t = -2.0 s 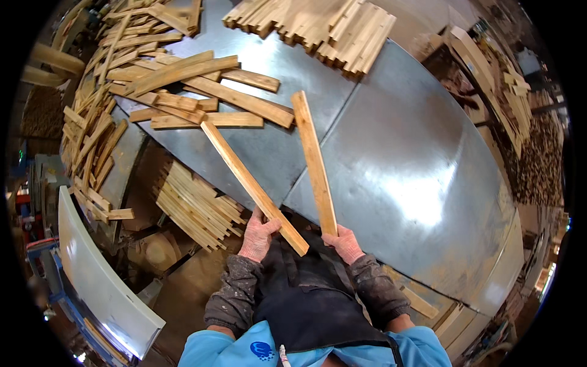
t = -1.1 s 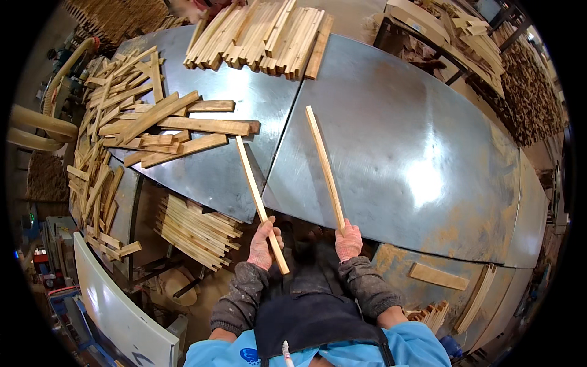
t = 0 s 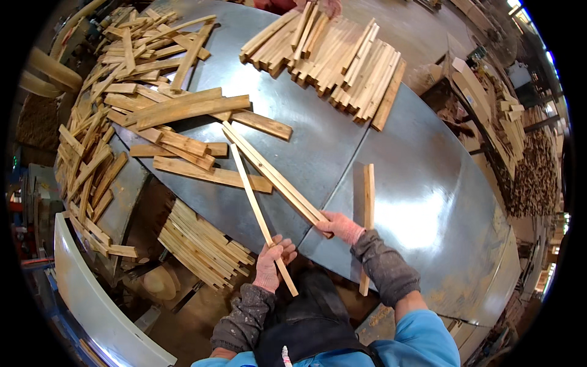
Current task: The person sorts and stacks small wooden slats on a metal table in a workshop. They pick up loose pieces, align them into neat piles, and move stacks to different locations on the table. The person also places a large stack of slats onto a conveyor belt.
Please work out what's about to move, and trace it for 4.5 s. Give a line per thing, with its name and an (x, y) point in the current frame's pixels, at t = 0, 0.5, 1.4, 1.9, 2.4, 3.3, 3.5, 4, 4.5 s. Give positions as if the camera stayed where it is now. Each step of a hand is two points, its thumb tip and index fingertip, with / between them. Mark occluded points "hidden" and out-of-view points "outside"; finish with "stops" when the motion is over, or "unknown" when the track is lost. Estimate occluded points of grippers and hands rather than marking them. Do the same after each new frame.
bundle of wooden slats: (262, 220) (283, 219) (294, 225) (291, 218) (275, 237) (232, 234) (238, 225) (237, 217) (237, 220)
curved wooden slat: (278, 179) (298, 215) (310, 222) (354, 226) (354, 222) (349, 212) stops
brown wooden slat: (213, 174) (213, 174) (213, 174) (213, 174) (213, 174) (231, 208) (239, 216) hidden hidden
left hand: (280, 249)/(280, 238) (299, 251)/(297, 242) (301, 258)/(304, 247) (310, 248)/(304, 237) (296, 267)/(290, 255) (255, 249)/(255, 240) (261, 243)/(257, 234) (266, 231)/(252, 227) (269, 234)/(250, 233)
right hand: (316, 223)/(315, 215) (315, 272)/(306, 267) (327, 276)/(326, 267) (356, 283)/(369, 272) (345, 274)/(358, 259) (294, 230)/(286, 234) (298, 244)/(289, 241) (282, 256)/(279, 242) (213, 166)/(207, 139)

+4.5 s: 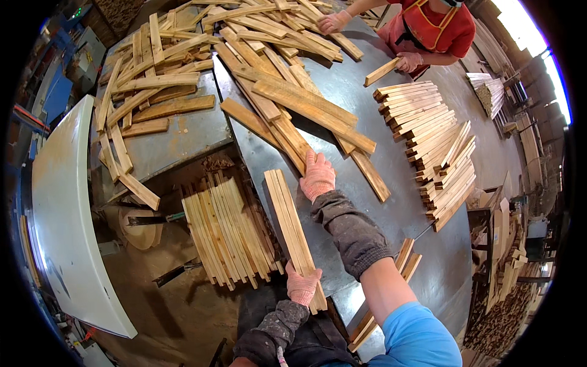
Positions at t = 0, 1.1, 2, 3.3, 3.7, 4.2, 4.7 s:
bundle of wooden slats: (293, 240) (303, 242) (301, 246) (304, 243) (303, 244) (302, 244) (307, 242)
brown wooden slat: (261, 131) (261, 131) (261, 131) (261, 131) (298, 182) (312, 216) (306, 225)
left hand: (319, 270)/(296, 258) (323, 271)/(306, 262) (326, 266)/(287, 250) (325, 262)/(285, 247) stops
right hand: (303, 180)/(313, 152) (327, 297)/(336, 278) (338, 259)/(339, 245) (338, 292)/(339, 282) (341, 247)/(350, 229) (353, 271)/(347, 265) (333, 297)/(346, 286)

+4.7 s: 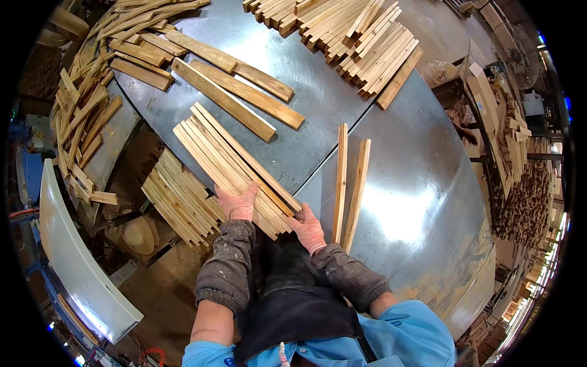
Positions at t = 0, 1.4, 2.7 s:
brown wooden slat: (248, 158) (233, 136) hidden
left hand: (256, 185)/(217, 181) (187, 235)/(183, 230) (214, 195)/(229, 189)
right hand: (288, 219)/(305, 204) (272, 178)/(283, 157) (256, 201)/(244, 195)

